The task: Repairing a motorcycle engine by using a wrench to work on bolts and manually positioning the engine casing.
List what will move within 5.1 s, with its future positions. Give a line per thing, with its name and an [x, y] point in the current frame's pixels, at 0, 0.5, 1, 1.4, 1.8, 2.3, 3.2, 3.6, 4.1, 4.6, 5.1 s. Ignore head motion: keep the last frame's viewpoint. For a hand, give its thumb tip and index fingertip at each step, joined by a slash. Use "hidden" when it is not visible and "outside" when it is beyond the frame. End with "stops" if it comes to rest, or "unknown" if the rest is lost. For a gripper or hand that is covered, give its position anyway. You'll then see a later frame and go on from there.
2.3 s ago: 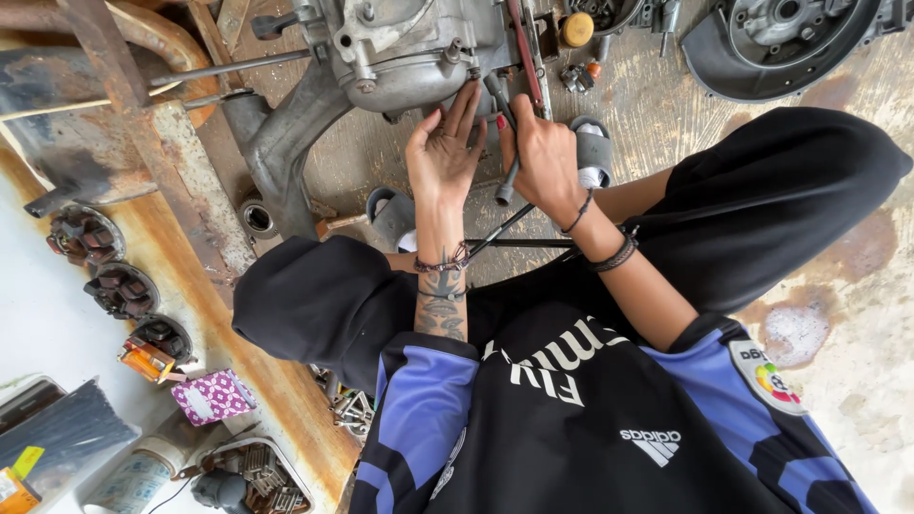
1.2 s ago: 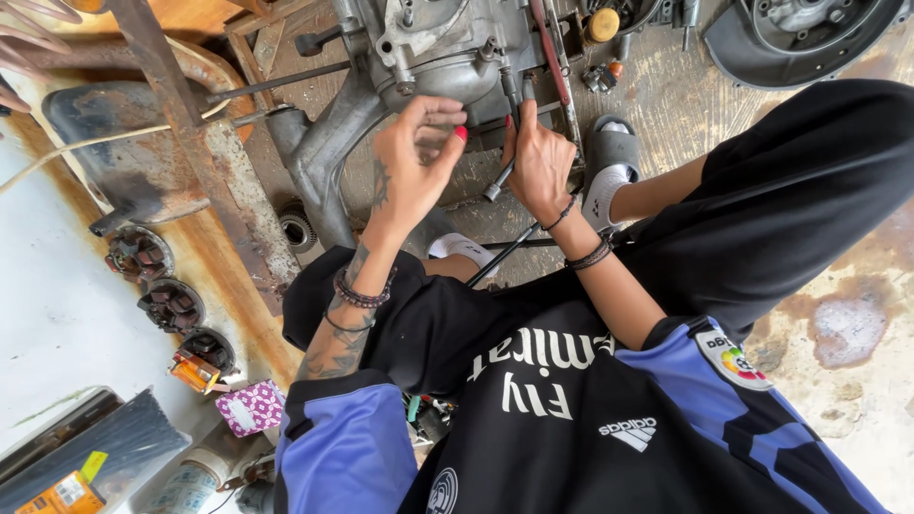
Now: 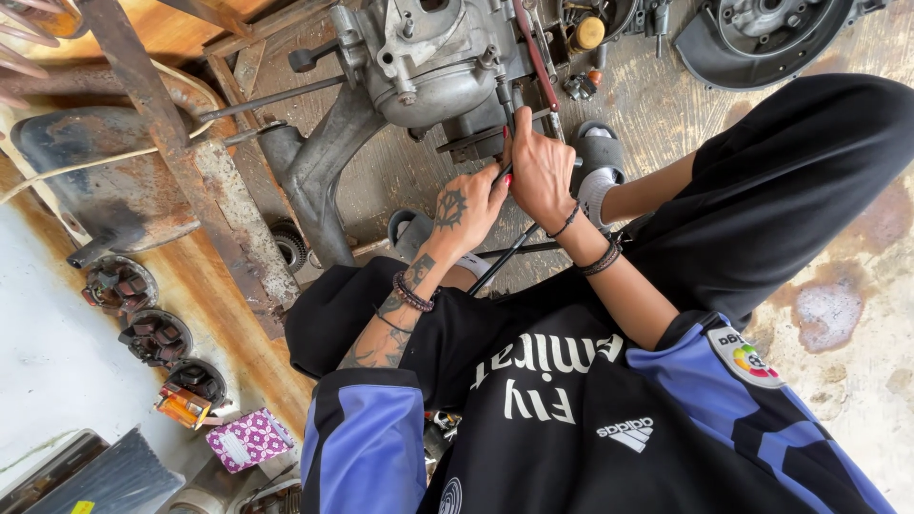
Y-shaped metal socket wrench: [516, 148] [513, 150] [519, 149] [523, 148] [521, 146] [526, 135] [512, 131] [521, 147] [527, 144] stops
left hand: [506, 178]/[499, 189] [509, 172]/[500, 189] [505, 168]/[483, 182] [510, 158]/[505, 176] [511, 154]/[517, 174] [485, 136]/[492, 133] [514, 101]/[510, 100] [516, 97]/[516, 99] [515, 113]/[523, 107] [520, 105]/[524, 101] [518, 103]/[524, 102]
right hand: [514, 138]/[518, 130] [497, 123]/[513, 120] [523, 114]/[506, 127] [543, 120]/[512, 107] [536, 202]/[532, 160] [534, 129]/[523, 109] [507, 163]/[517, 146] [553, 148]/[536, 162] [544, 174]/[535, 167] [502, 220]/[496, 184] [524, 216]/[524, 201]

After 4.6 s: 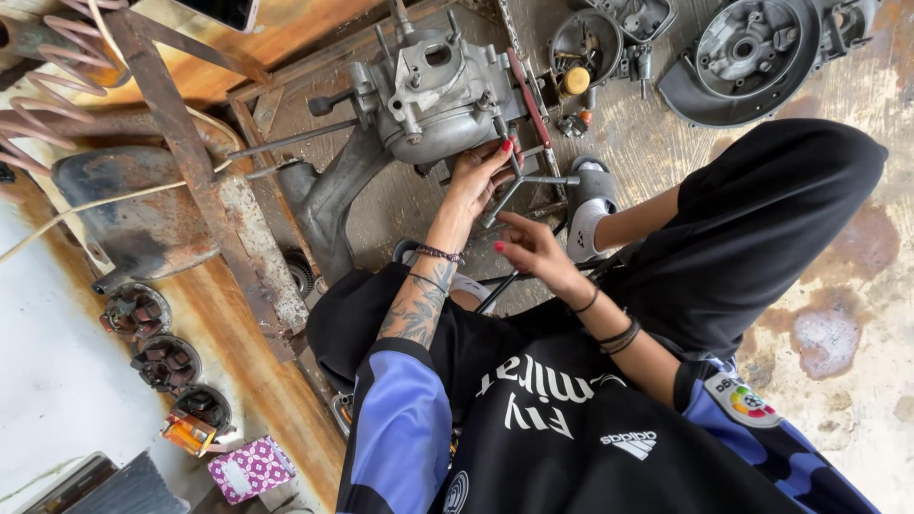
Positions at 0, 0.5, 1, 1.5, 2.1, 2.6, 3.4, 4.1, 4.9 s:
Y-shaped metal socket wrench: [521, 177] [525, 174] [528, 172] [503, 168] [513, 180] [520, 179] [525, 180] [517, 179] [516, 176]
right hand: [498, 246]/[493, 214] [518, 241]/[518, 228] [533, 209]/[560, 162] [530, 163]/[502, 174] [549, 179]/[548, 181] [509, 201]/[531, 174] [530, 230]/[535, 226] [523, 184]/[515, 194] [522, 174]/[521, 182]

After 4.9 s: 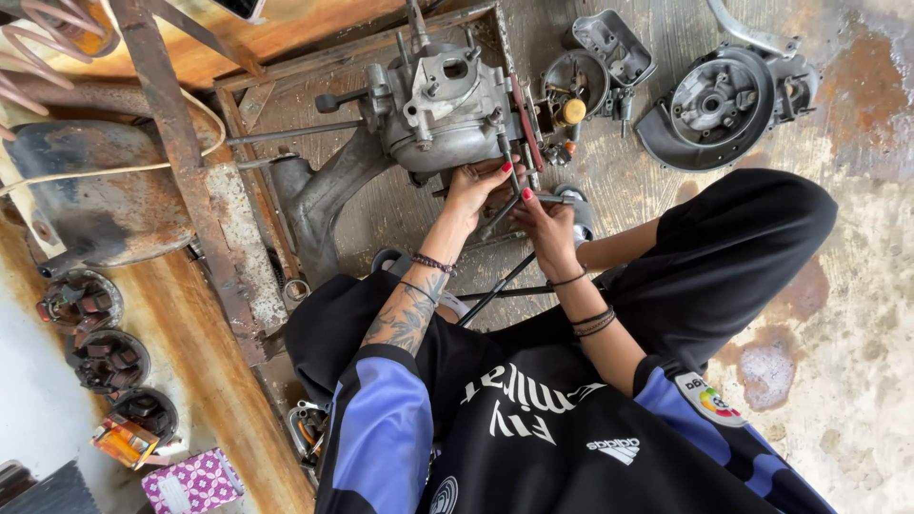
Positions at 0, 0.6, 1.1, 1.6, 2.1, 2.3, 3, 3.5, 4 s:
Y-shaped metal socket wrench: [517, 193] [519, 192] [521, 193] [521, 193] [515, 188] [516, 187] [512, 182] [535, 176] [525, 179]
left hand: [519, 166]/[519, 157] [522, 160]/[521, 159] [521, 159]/[519, 161] [518, 163]/[521, 160] [519, 159]/[518, 160] [518, 160]/[517, 165] [478, 147]/[466, 81] [487, 142]/[463, 96] [481, 146]/[447, 107]
right hand: [524, 191]/[521, 199] [528, 197]/[515, 204] [528, 193]/[519, 200] [527, 213]/[534, 206] [502, 207]/[525, 182] [504, 190]/[526, 174] [520, 171]/[509, 170] [534, 169]/[532, 165] [517, 172]/[519, 169]

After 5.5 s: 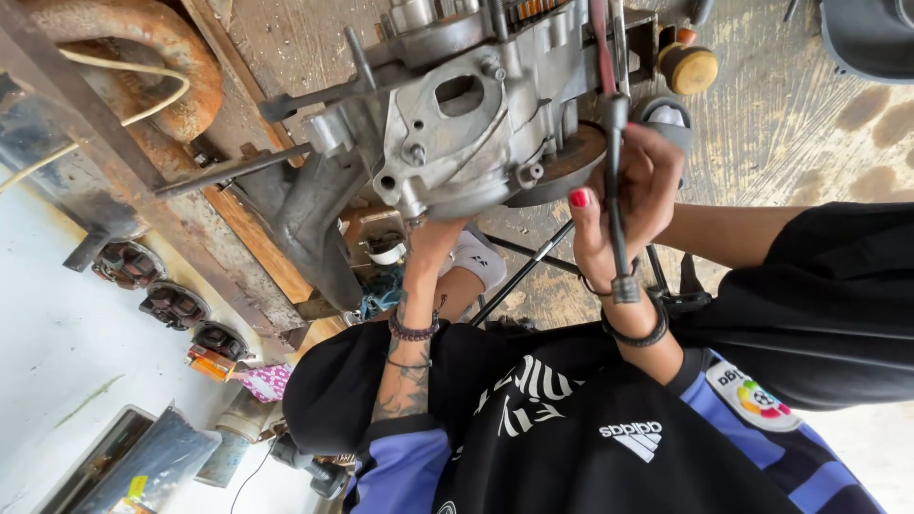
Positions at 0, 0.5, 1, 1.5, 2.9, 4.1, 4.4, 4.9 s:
Y-shaped metal socket wrench: [614, 197] [555, 195] [588, 229] [563, 223] [565, 245] [563, 230] [560, 229] [568, 226]
left hand: [476, 190]/[400, 160] [475, 179]/[410, 160] [488, 193]/[436, 178] [491, 211]/[449, 209] [490, 186]/[431, 163] [487, 195]/[435, 169] [488, 197]/[437, 171] [497, 187]/[443, 160]
right hand: [577, 185]/[623, 134] [520, 179]/[517, 173] [584, 209]/[586, 185] [555, 212]/[561, 193] [568, 222]/[560, 215] [555, 213]/[563, 200] [553, 208]/[557, 202] [567, 196]/[555, 179]

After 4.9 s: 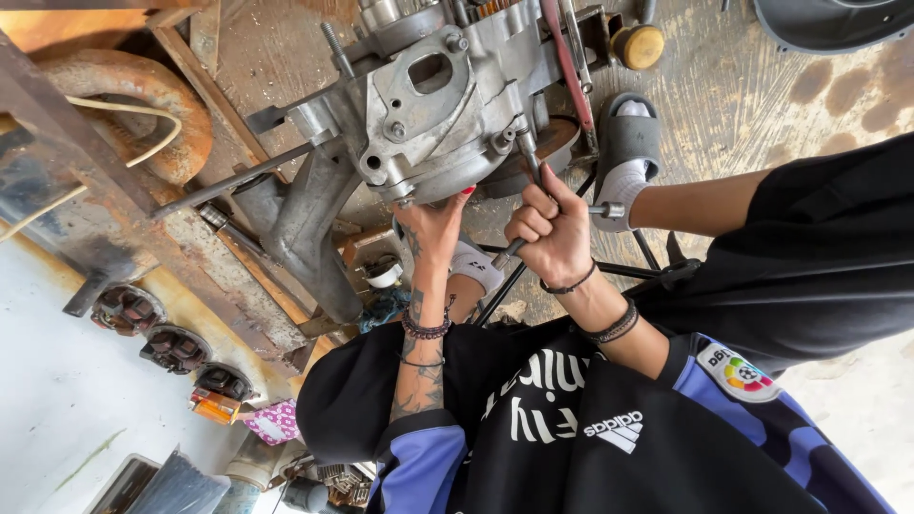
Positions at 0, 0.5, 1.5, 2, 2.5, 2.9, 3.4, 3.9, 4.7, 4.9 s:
left hand: [481, 185]/[427, 167] [473, 190]/[417, 168] [479, 188]/[441, 166] [471, 177]/[419, 154] [475, 170]/[410, 142] [477, 177]/[415, 149] [477, 177]/[414, 150] [478, 172]/[411, 143] [481, 178]/[412, 150] [479, 179]/[415, 155]
right hand: [544, 172]/[530, 156] [533, 182]/[537, 174] [526, 179]/[532, 171] [528, 171]/[532, 163] [542, 170]/[531, 159] [542, 177]/[548, 168] [538, 171]/[540, 165] [545, 171]/[535, 164] [533, 176]/[537, 169] [543, 169]/[545, 166]

